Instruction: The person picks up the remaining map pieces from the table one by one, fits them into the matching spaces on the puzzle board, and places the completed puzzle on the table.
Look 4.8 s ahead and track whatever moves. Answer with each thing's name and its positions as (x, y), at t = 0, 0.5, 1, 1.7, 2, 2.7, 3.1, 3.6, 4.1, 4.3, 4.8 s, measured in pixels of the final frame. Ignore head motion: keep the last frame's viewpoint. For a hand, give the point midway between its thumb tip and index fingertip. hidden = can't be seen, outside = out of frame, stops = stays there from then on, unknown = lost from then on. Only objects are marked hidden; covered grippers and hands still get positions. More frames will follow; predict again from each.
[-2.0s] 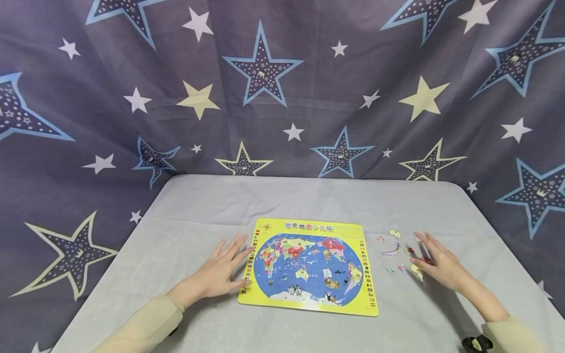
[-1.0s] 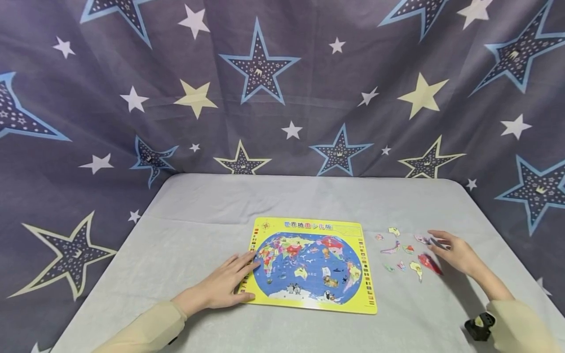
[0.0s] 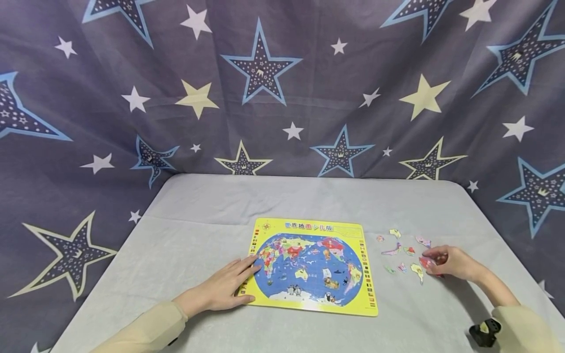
large red map piece: (428, 264) (427, 263) (429, 262) (405, 252) (392, 248) (365, 242) (353, 241) (340, 241) (336, 241) stops
right hand: (417, 262) (418, 264) (421, 258) (395, 246) (382, 243) (356, 236) (345, 236) (333, 236) (329, 236) (327, 236) (324, 237)

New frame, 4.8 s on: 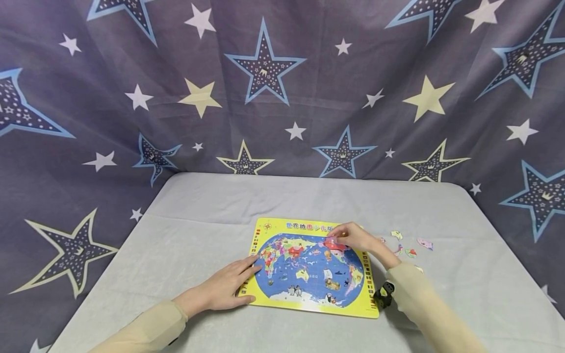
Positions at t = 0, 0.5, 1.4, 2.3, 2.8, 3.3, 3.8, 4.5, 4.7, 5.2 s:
right hand: (325, 238) (323, 239) (322, 244) (324, 243) (326, 242) (336, 240) (352, 240) (381, 239) (388, 239) (403, 240)

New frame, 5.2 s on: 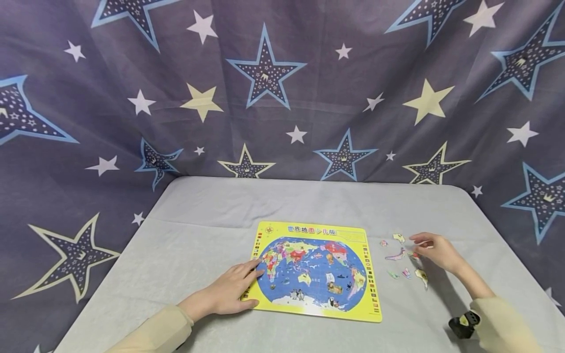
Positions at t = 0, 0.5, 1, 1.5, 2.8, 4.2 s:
pink map piece: (428, 246) (428, 246) (428, 245) (428, 245) (428, 244) (405, 243)
right hand: (405, 242) (416, 245) (419, 245) (417, 244) (418, 245) (399, 242)

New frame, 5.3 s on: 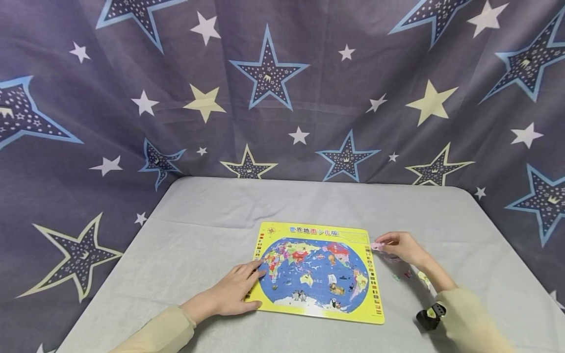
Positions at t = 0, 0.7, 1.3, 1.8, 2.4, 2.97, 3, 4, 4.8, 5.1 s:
pink map piece: (378, 246) (362, 251) (353, 254) (345, 255) (342, 256) stops
right hand: (371, 244) (356, 249) (349, 252) (343, 252) (340, 254) stops

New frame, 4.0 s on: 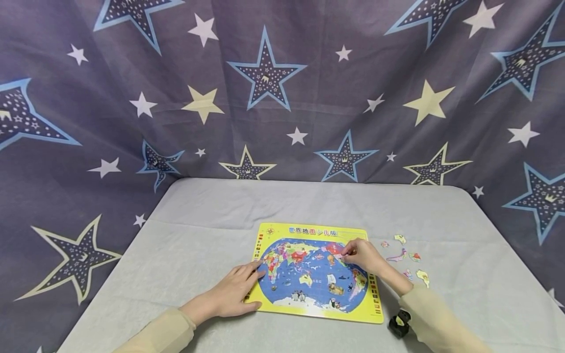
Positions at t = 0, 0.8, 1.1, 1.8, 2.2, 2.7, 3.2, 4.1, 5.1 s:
right hand: (337, 257) (336, 256) (336, 256) (342, 256) (351, 254) (364, 254) (375, 263) (387, 274) (385, 275)

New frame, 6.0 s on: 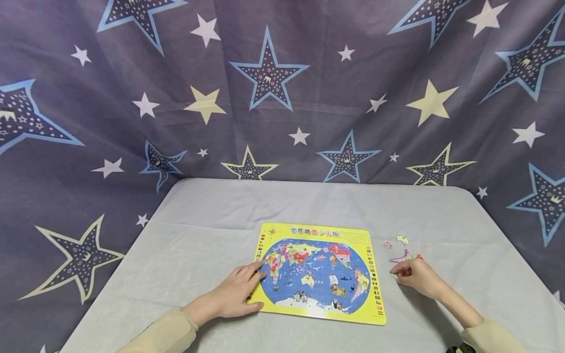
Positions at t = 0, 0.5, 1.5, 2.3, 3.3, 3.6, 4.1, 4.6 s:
small green map piece: (395, 276) (395, 276) (378, 268) (360, 264) (351, 264) (349, 264) stops
right hand: (387, 276) (387, 277) (372, 267) (354, 263) (345, 263) (343, 263) stops

